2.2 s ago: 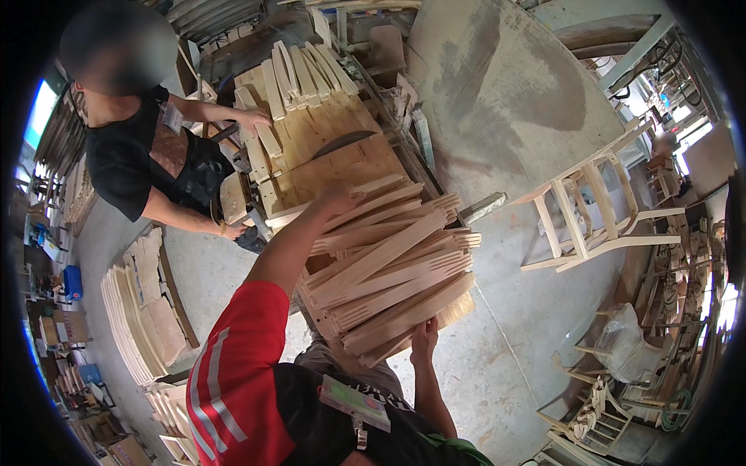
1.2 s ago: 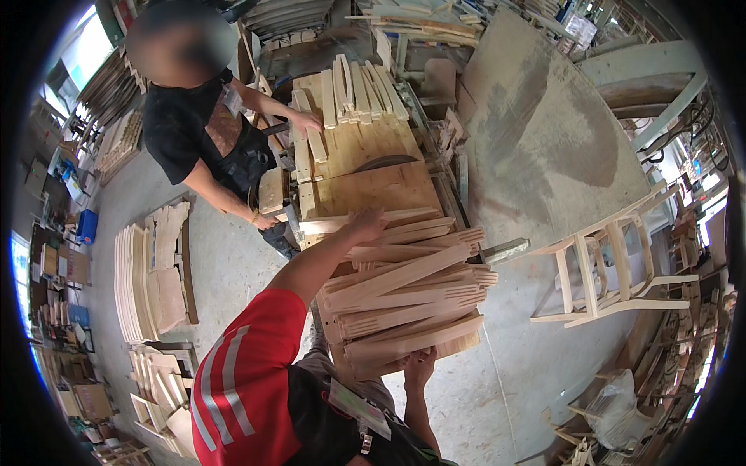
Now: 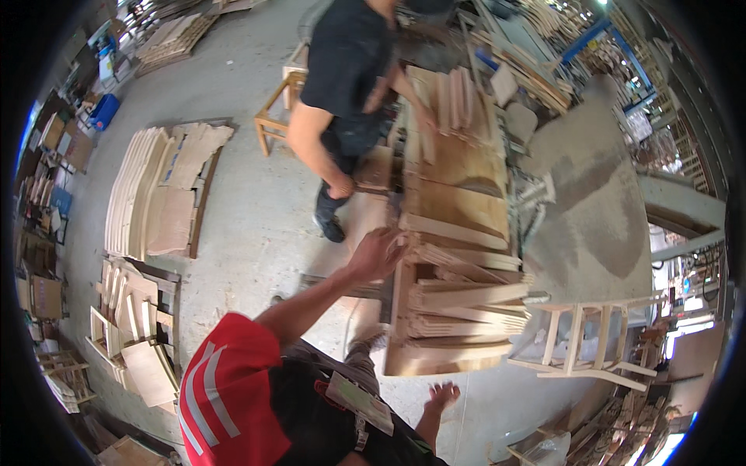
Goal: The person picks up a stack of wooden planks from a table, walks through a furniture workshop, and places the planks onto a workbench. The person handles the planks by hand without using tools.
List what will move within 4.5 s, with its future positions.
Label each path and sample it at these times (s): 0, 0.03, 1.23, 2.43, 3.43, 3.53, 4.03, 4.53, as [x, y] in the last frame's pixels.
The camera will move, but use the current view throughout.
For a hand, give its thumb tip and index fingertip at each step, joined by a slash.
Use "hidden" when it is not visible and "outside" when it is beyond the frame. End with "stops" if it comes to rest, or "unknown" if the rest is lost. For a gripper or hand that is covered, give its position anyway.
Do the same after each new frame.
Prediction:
left hand: [406, 247]/[405, 231] [387, 249]/[386, 233] [214, 146]/[211, 148] [259, 81]/[255, 90] [300, 64]/[297, 78] [290, 62]/[288, 78] [380, 56]/[383, 70] [454, 91]/[444, 95]
right hand: [452, 381]/[455, 384] [447, 386]/[450, 390] [258, 161]/[266, 159] [398, 42]/[400, 49] [367, 73]/[370, 78] [379, 69]/[382, 74] [460, 84]/[462, 90] [499, 117]/[510, 128]

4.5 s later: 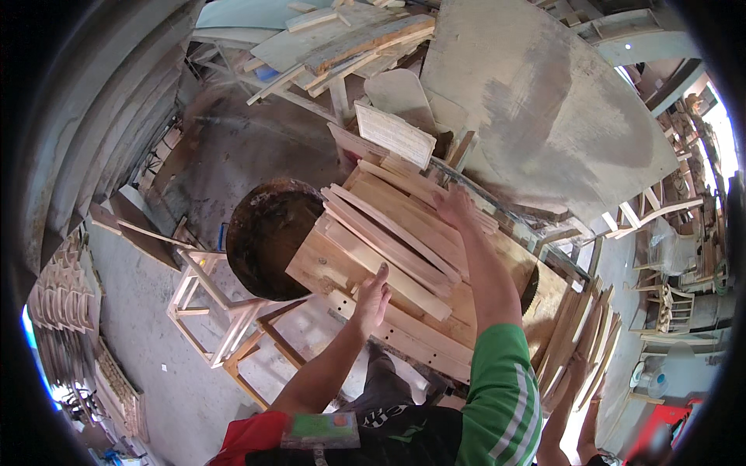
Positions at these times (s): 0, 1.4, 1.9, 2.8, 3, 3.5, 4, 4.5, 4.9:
stack of curved wooden planks: [399, 235] [389, 243] [393, 258] [309, 314] [251, 378] [188, 456] [139, 401] [85, 342] [63, 295]
left hand: [384, 266]/[378, 280] [370, 268]/[376, 271] [366, 278]/[384, 284] [283, 358]/[305, 339] [234, 416]/[250, 400] outside [138, 430]/[139, 416] [82, 368]/[82, 355] [60, 315]/[64, 305]
right hand: [435, 193]/[452, 183] [403, 228]/[413, 231] [424, 231]/[420, 240] [389, 299]/[366, 281] [310, 381]/[296, 355] [200, 449]/[199, 444] [150, 399]/[152, 398] [83, 330]/[88, 327] [61, 285]/[64, 288]

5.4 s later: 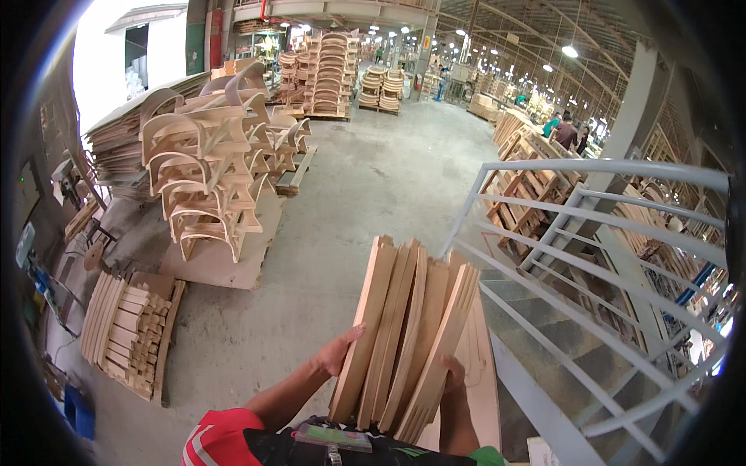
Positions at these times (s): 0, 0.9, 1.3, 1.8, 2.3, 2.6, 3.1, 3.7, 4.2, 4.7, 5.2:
stack of curved wooden planks: [402, 336] [430, 174] [439, 144] [446, 127] [460, 122] [461, 112] [461, 104] [459, 97] [457, 93] stops
left hand: [361, 327]/[380, 329] [415, 158]/[424, 171] [426, 132]/[433, 142] [437, 119]/[442, 127] [453, 111]/[457, 120] [454, 105]/[457, 110] [454, 99]/[458, 103] [453, 94]/[456, 98] [452, 91]/[454, 95] [453, 88]/[455, 91] [449, 86]/[451, 89]
right hand: [444, 357]/[426, 348] [451, 183]/[443, 184] [456, 155]/[448, 156] [460, 131]/[455, 134] [471, 130]/[468, 132] [471, 117]/[468, 118] [469, 107]/[466, 108] [465, 98]/[462, 99] [462, 92]/[459, 95] stops

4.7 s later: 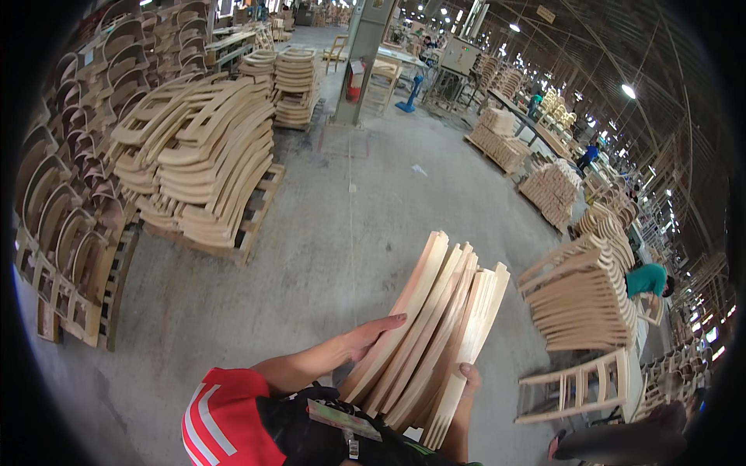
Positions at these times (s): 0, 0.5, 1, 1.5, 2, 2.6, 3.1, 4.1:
stack of curved wooden planks: [429, 336] [424, 189] [430, 130] [427, 99] [427, 82] [420, 71] [408, 62] [392, 52]
left hand: [406, 316]/[419, 331] [398, 176]/[408, 187] [416, 117]/[423, 130] [416, 91]/[421, 99] [418, 75]/[423, 82] [412, 66]/[415, 72] [403, 58]/[405, 63] [387, 48]/[388, 53]
right hand: [467, 365]/[448, 342] [453, 202]/[440, 207] [450, 138]/[441, 141] [445, 108]/[437, 110] [441, 87]/[435, 90] [431, 75]/[426, 77] [419, 65]/[414, 67] [400, 53]/[396, 56]

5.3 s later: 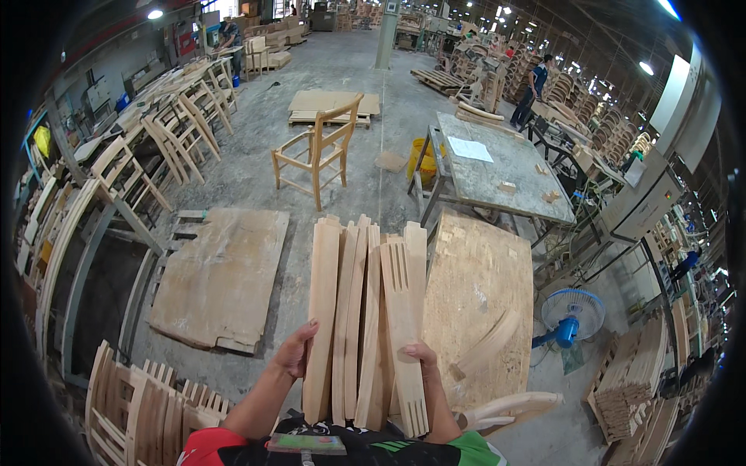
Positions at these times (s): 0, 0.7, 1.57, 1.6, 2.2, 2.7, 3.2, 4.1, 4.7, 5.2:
stack of curved wooden planks: [365, 324] [404, 166] [419, 98] [419, 97] [416, 74] [417, 64] [424, 58] [419, 47] [415, 41] [416, 39]
left hand: [314, 325]/[334, 321] [378, 152]/[390, 162] [408, 84]/[415, 94] [408, 83]/[415, 93] [406, 67]/[412, 72] [411, 56]/[417, 62] [419, 51]/[423, 57] [415, 42]/[418, 46] [410, 37]/[413, 39] [412, 34]/[415, 37]
right hand: [408, 347]/[387, 332] [432, 178]/[420, 180] [436, 103]/[433, 107] [436, 101]/[433, 104] [429, 75]/[423, 79] [428, 64]/[425, 68] [433, 56]/[431, 61] [427, 48]/[424, 51] [422, 43]/[419, 45] [423, 42]/[421, 43]

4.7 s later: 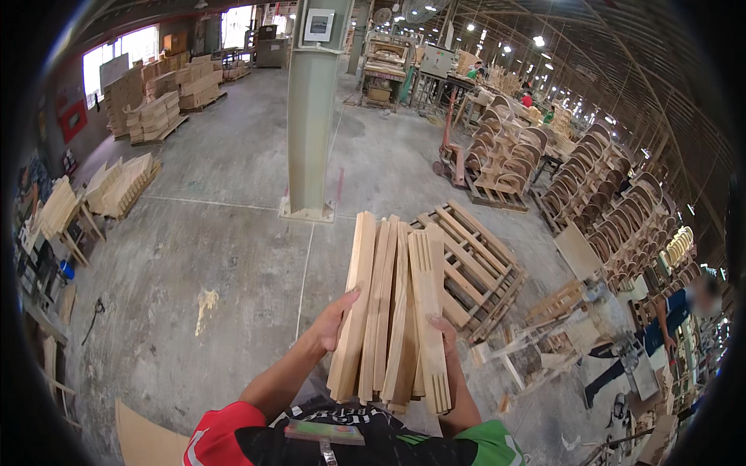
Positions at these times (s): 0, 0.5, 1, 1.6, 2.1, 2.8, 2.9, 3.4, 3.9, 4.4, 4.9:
stack of curved wooden planks: [389, 310] [398, 196] [394, 138] [386, 104] [395, 93] [405, 81] [409, 80] [429, 83] [450, 88] [473, 93] [497, 101]
left hand: [356, 290]/[379, 293] [380, 167]/[393, 181] [381, 123]/[389, 131] [373, 92]/[378, 99] [384, 85]/[388, 90] [396, 76]/[400, 80] [401, 75]/[404, 79] [423, 78]/[426, 82] [447, 85]/[449, 89] [473, 90]/[475, 95] [496, 98]/[498, 102]
right hand: [434, 318]/[414, 312] [430, 213]/[422, 212] [413, 146]/[406, 147] [397, 104]/[390, 105] [403, 93]/[398, 94] [412, 81]/[408, 83] [416, 80]/[412, 83] [434, 83]/[431, 86] [455, 90]/[453, 91] [476, 91]/[477, 95] [501, 100]/[501, 104]

